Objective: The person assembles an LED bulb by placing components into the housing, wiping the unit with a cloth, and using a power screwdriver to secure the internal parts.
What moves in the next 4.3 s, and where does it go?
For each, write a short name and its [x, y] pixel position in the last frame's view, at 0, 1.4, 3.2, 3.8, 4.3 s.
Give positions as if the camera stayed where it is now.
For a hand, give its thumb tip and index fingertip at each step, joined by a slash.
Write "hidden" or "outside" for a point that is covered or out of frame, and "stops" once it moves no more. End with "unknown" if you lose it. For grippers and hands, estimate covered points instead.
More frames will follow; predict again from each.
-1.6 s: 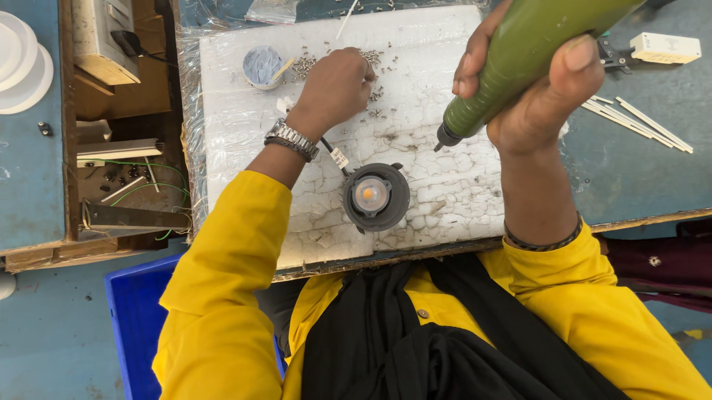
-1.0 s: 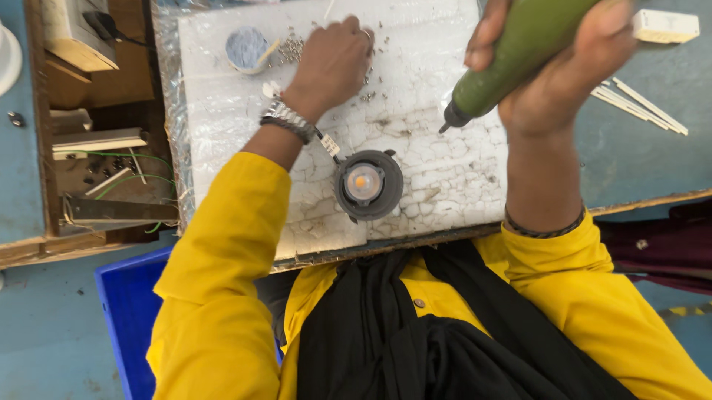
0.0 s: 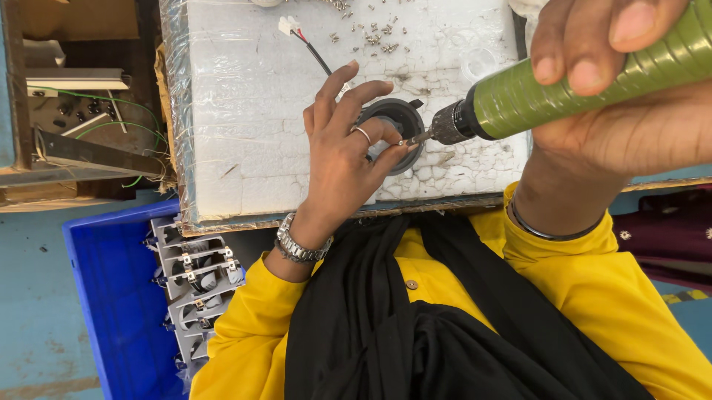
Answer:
green power screwdriver: [562, 87] [543, 68] outside outside outside
dark grey LED housing with wire: [390, 136] [385, 140] [393, 149] [395, 152] [392, 143]
left hand: [408, 151]/[393, 147] [378, 180]/[382, 138] [399, 188]/[386, 145] [401, 189]/[391, 148] [402, 158]/[385, 121]
right hand: outside/[636, 48] outside/[571, 13] outside outside outside

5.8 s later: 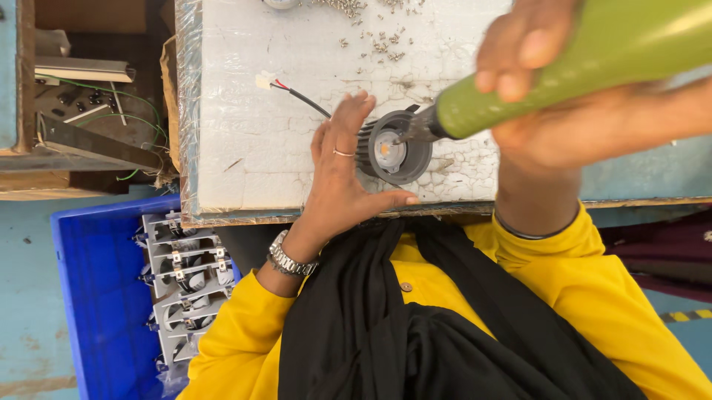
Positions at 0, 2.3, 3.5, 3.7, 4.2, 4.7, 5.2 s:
green power screwdriver: [551, 69] outside [534, 4] [541, 22] [571, 9] [555, 19] [573, 68]
dark grey LED housing with wire: [396, 147] [400, 150] [394, 144] [394, 144] [394, 144] [394, 144] [390, 133]
small silver screw: hidden hidden [406, 94] [411, 110] [408, 118] [409, 115] [418, 133]
left hand: [417, 201]/[374, 105] [412, 182]/[379, 121] [403, 122]/[395, 97] [413, 120]/[404, 112] [412, 128]/[400, 124] [414, 123]/[404, 122] [405, 168]/[396, 86]
right hand: outside/[573, 40] outside outside outside outside outside outside/[618, 32]

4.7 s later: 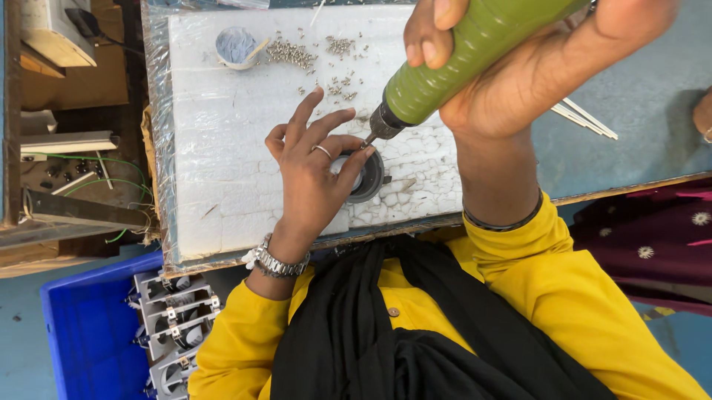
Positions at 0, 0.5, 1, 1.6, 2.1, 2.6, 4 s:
green power screwdriver: [462, 58] [493, 94] [463, 93] [442, 83] [459, 103] [440, 85] [453, 107]
dark grey LED housing with wire: [357, 171] [352, 163] [350, 170] [354, 170] [357, 176] [346, 166] [342, 156]
small silver screw: [364, 146] [371, 162] [347, 157] hidden hidden hidden hidden
left hand: [370, 153]/[360, 152] [369, 194]/[346, 122] [372, 195]/[311, 130] [368, 196]/[334, 143] [369, 195]/[344, 156] [356, 205]/[338, 129] [366, 185]/[317, 125]
right hand: [660, 18]/[485, 4] [665, 86]/[519, 63] [614, 122]/[473, 65] [576, 106]/[428, 58] [582, 129]/[451, 62] [566, 95]/[425, 62] [605, 109]/[470, 64]

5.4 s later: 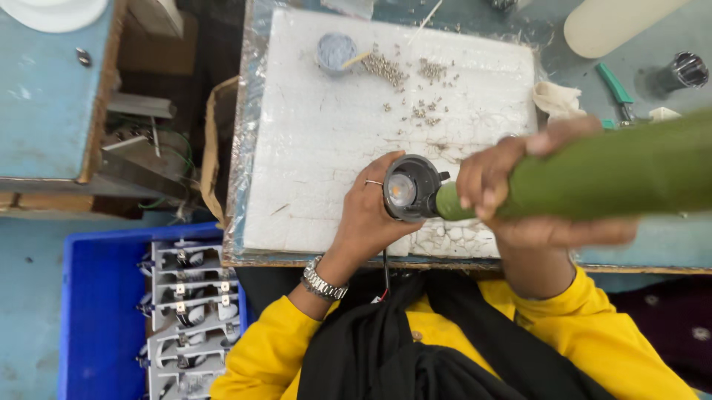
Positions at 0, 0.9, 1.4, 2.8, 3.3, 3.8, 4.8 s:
left hand: [422, 218]/[400, 154] [422, 222]/[394, 150] [434, 222]/[421, 146] [513, 201]/[515, 188] [491, 201]/[473, 197] [497, 169]/[463, 178] unknown
right hand: [640, 235]/[540, 156] [620, 2]/outside [524, 134]/[508, 143] unknown

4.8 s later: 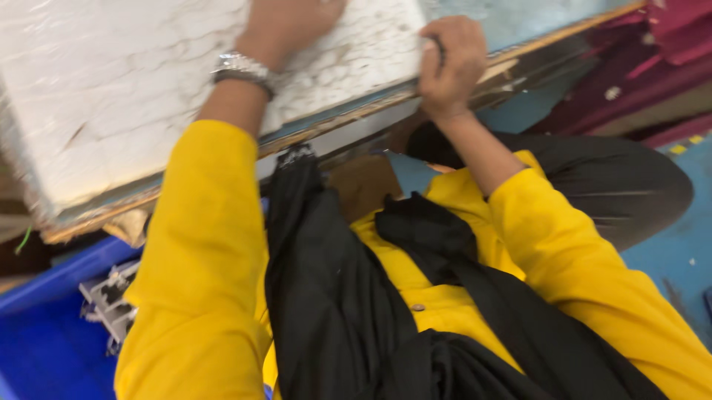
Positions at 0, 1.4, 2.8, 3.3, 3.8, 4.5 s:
right hand: [427, 45]/[426, 36] [423, 71]/[422, 58] outside outside outside outside

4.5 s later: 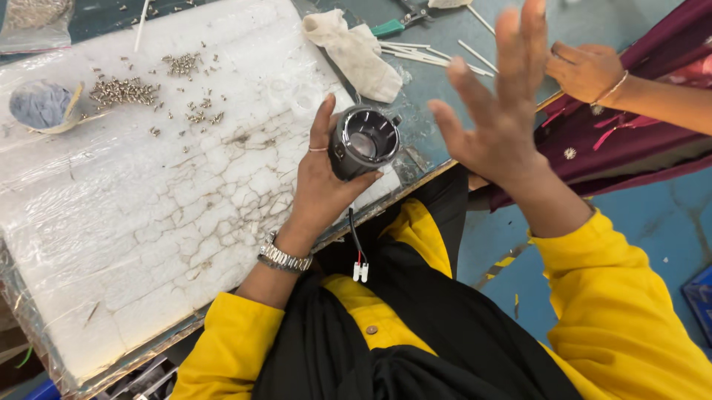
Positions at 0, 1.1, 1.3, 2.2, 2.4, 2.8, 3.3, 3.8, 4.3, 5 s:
dark grey LED housing with wire: [363, 142] [378, 151] [376, 156] [385, 157] [382, 156] [375, 154] [378, 161] [382, 164] [389, 165] [377, 167]
glossy black reflector cup: [369, 134] [389, 146] [387, 150] [399, 153] [392, 152] [383, 150] [383, 158] [386, 161] [390, 165] [380, 166]
left hand: [379, 179]/[324, 97] [388, 187]/[354, 120] [386, 188]/[353, 119] [371, 196]/[376, 116] [385, 201]/[374, 117] [395, 188]/[361, 119] [394, 194]/[358, 128] [394, 195]/[358, 130] [385, 203]/[374, 179] [393, 204]/[356, 137]
right hand: [416, 133]/[447, 47] [409, 181]/[408, 163] [401, 180]/[381, 137] [421, 184]/[379, 148] [409, 184]/[370, 145] [396, 187]/[362, 137] [398, 193]/[363, 149] [391, 199]/[366, 146] [379, 140]/[374, 125] [409, 151]/[391, 120]

